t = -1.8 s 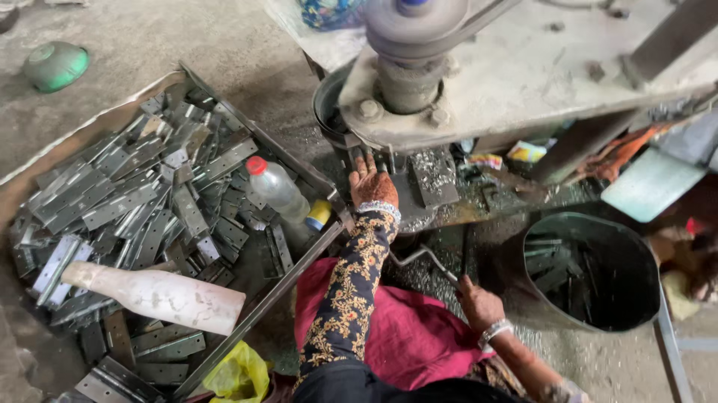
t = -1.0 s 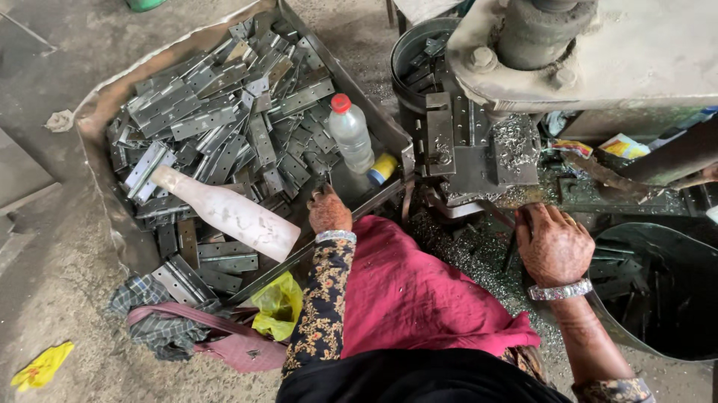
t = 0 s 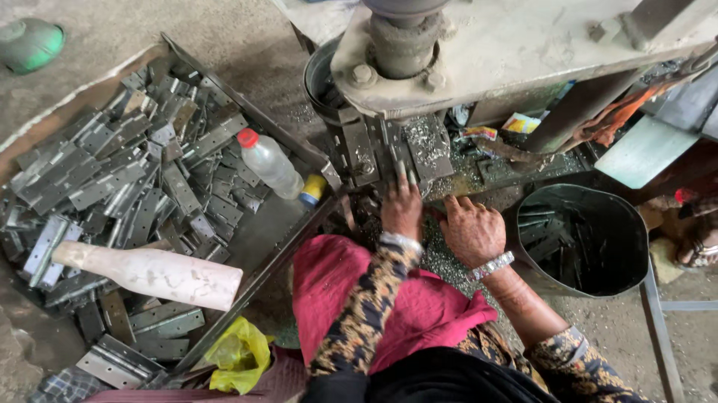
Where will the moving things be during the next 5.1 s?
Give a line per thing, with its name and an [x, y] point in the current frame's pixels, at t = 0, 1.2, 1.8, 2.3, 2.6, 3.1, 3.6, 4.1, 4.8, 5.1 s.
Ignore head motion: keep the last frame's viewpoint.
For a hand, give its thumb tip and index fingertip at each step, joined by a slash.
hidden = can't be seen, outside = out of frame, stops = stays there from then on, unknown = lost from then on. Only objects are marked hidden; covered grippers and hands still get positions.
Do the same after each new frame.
bent metal lever handle: [435, 209] [432, 232] [432, 228] [430, 234] [438, 238] [426, 226] [430, 224] [436, 236] [424, 231] [431, 237]
steel hinge: [396, 166] [376, 144] [373, 136] [374, 139] [370, 132] [384, 183] [388, 179] [385, 158] [378, 162] [377, 155]
left hand: [411, 197]/[408, 174] [391, 168]/[385, 161] [389, 166]/[386, 162] [386, 163]/[382, 155] [383, 152]/[381, 137] [401, 192]/[392, 183] [405, 201]/[392, 189] [405, 177]/[392, 171] [399, 191]/[385, 190] [391, 181]/[388, 182]
right hand: [440, 225]/[449, 205] [445, 254]/[461, 251] [442, 253]/[460, 254] [447, 256]/[463, 258] [443, 261]/[457, 260] [439, 230]/[453, 209] [441, 237]/[456, 220] [442, 255]/[458, 256] [441, 250]/[458, 250] [437, 257]/[453, 260]

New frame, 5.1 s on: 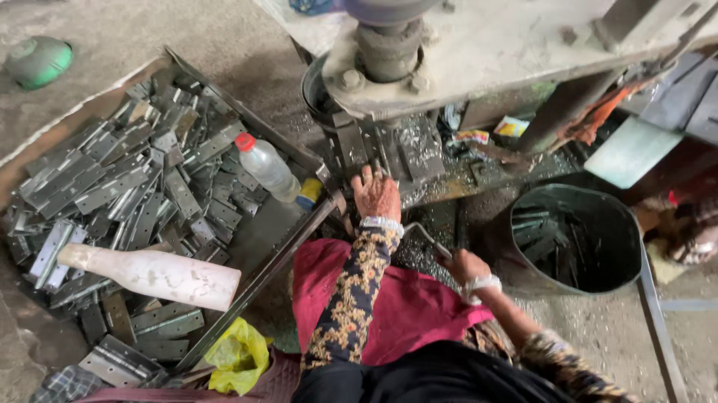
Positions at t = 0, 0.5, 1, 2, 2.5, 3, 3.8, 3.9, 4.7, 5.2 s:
bent metal lever handle: [430, 238] [429, 238] [428, 243] [421, 220] [428, 216] [427, 217] [432, 231] [433, 238] stops
steel hinge: hidden hidden hidden [190, 173] [351, 212] [384, 186] [383, 162] [382, 160] [376, 147] [368, 140]
left hand: [389, 183]/[386, 184] [384, 179]/[383, 180] [380, 179]/[365, 160] [209, 174]/[193, 166] [335, 196]/[335, 176] [399, 205]/[387, 184] [402, 192]/[386, 175] [406, 191]/[388, 171] [392, 170]/[385, 156] [383, 159]/[378, 151]
right hand: [436, 258]/[452, 260] [436, 256]/[452, 260] [440, 263]/[455, 252] [440, 215]/[451, 205] [442, 215]/[454, 210] [437, 228]/[444, 208] [441, 252]/[455, 257] [442, 258]/[456, 263] [445, 256]/[461, 260] [440, 254]/[457, 257]

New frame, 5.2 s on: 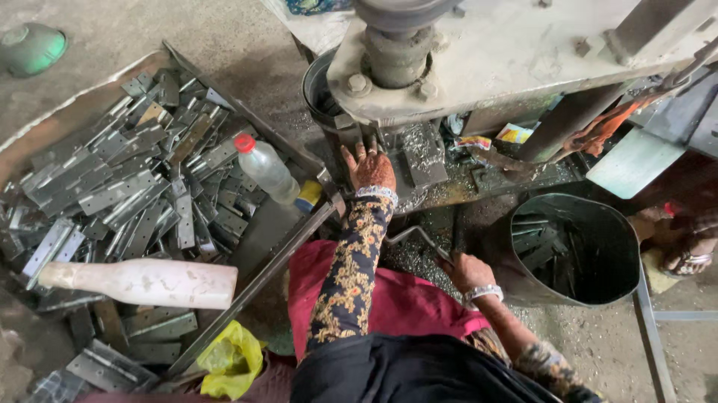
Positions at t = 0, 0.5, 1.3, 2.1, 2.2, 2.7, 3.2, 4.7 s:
bent metal lever handle: [431, 243] [432, 247] [435, 229] [429, 238] [428, 226] [426, 232] [426, 245] [425, 222]
steel hinge: [368, 140] [369, 138] [387, 153] [382, 166] [378, 153] [374, 140] [360, 139] hidden
left hand: [383, 159]/[377, 151] [381, 161]/[377, 147] [417, 175]/[407, 169] [399, 190]/[389, 186] [397, 186]/[391, 185] [389, 169]/[387, 170] [373, 152]/[371, 150] [339, 189]/[332, 176]
right hand: [437, 256]/[454, 259] [437, 266]/[450, 267] [447, 234]/[453, 216] [440, 253]/[449, 254] [443, 245]/[459, 246] [439, 250]/[452, 254] [439, 263]/[450, 257] [447, 228]/[452, 210]

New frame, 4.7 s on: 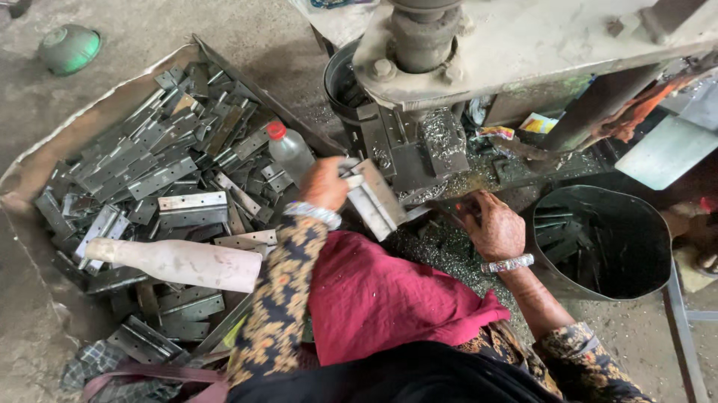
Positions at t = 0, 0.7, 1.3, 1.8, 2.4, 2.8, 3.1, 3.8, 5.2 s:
bent metal lever handle: [444, 210] [445, 227] [444, 235] [447, 239] [444, 235] [446, 228] [448, 226] [442, 220] [446, 226]
steel hinge: [374, 199] [398, 164] [392, 150] [390, 140] [381, 140] [381, 136] [395, 173] [401, 154] [398, 139]
left hand: [358, 180]/[351, 167] [414, 181]/[404, 174] [410, 175]/[399, 165] [401, 163]/[396, 152] [394, 162]/[389, 152] [405, 161]/[393, 149] [422, 194]/[415, 191] [420, 183]/[410, 180] [406, 172]/[405, 168]
right hand: [466, 216]/[472, 198] [457, 238]/[473, 231] [455, 253]/[464, 251] [454, 258]/[466, 259] [460, 251]/[473, 258] [464, 242]/[477, 234] [468, 224]/[474, 212] [455, 234]/[468, 228] [459, 251]/[475, 259]

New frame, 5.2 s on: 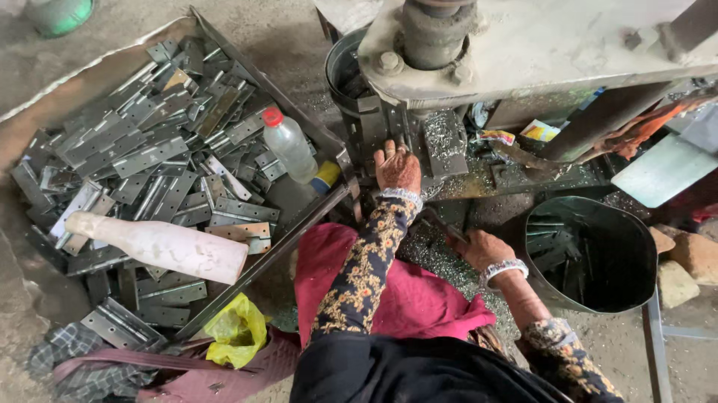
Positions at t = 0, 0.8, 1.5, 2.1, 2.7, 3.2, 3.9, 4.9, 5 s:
bent metal lever handle: [441, 225] [444, 227] [443, 221] [440, 224] [439, 232] [436, 230] [439, 242] [443, 223] [441, 223]
steel hinge: [241, 235] [241, 235] [224, 191] [403, 162] [402, 157] [393, 144] [388, 127] [415, 169] [410, 163]
left hand: [406, 167]/[405, 163] [395, 162]/[390, 146] [252, 203]/[256, 204] [409, 177]/[400, 176] [409, 180]/[404, 175] [402, 180]/[400, 179] [398, 149]/[392, 138] [425, 190]/[404, 189] [424, 187]/[404, 183]
right hand: [452, 251]/[466, 260] [451, 250]/[467, 250] [457, 209]/[467, 206] [445, 238]/[462, 229] [450, 255]/[457, 255] [455, 253]/[453, 245] [444, 261]/[452, 260] [446, 241]/[464, 238] [445, 243]/[466, 240]

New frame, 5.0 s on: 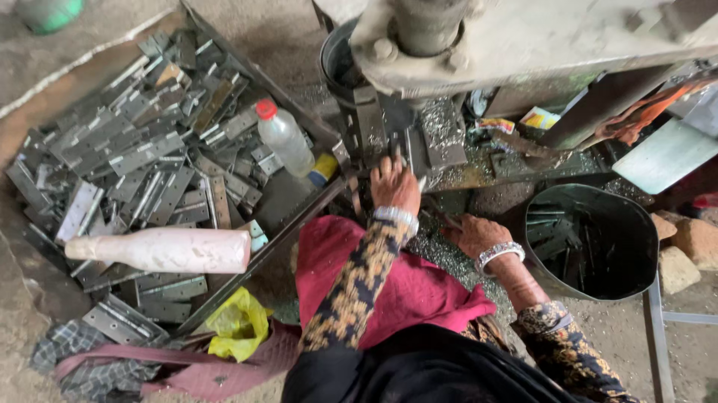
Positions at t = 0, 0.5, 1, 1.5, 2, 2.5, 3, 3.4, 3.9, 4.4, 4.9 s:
steel hinge: [406, 154] [399, 136] [398, 130] [392, 122] [393, 121] [378, 110] hidden hidden hidden hidden hidden
rust-stained steel hinge: [215, 203] [215, 203] [215, 203] [215, 203] [215, 203] [215, 203] [196, 198] [305, 196] [408, 159] [401, 140] [390, 129]
left hand: [423, 179]/[403, 175] [409, 173]/[404, 171] [407, 169]/[404, 170] [405, 148]/[401, 138] [402, 151]/[398, 142] [396, 137]/[392, 129] [243, 225]/[239, 220] [305, 177]/[303, 166] [400, 195]/[408, 181] [407, 170]/[400, 149] [408, 159]/[396, 142]
right hand: [445, 234]/[466, 232] [454, 238]/[473, 241] [449, 239]/[463, 246] [446, 238]/[461, 243] [442, 240]/[455, 246] [447, 244]/[458, 250] [443, 236]/[461, 238] [445, 236]/[466, 241] [449, 236]/[467, 239] [452, 238]/[465, 241] [447, 243]/[458, 245]

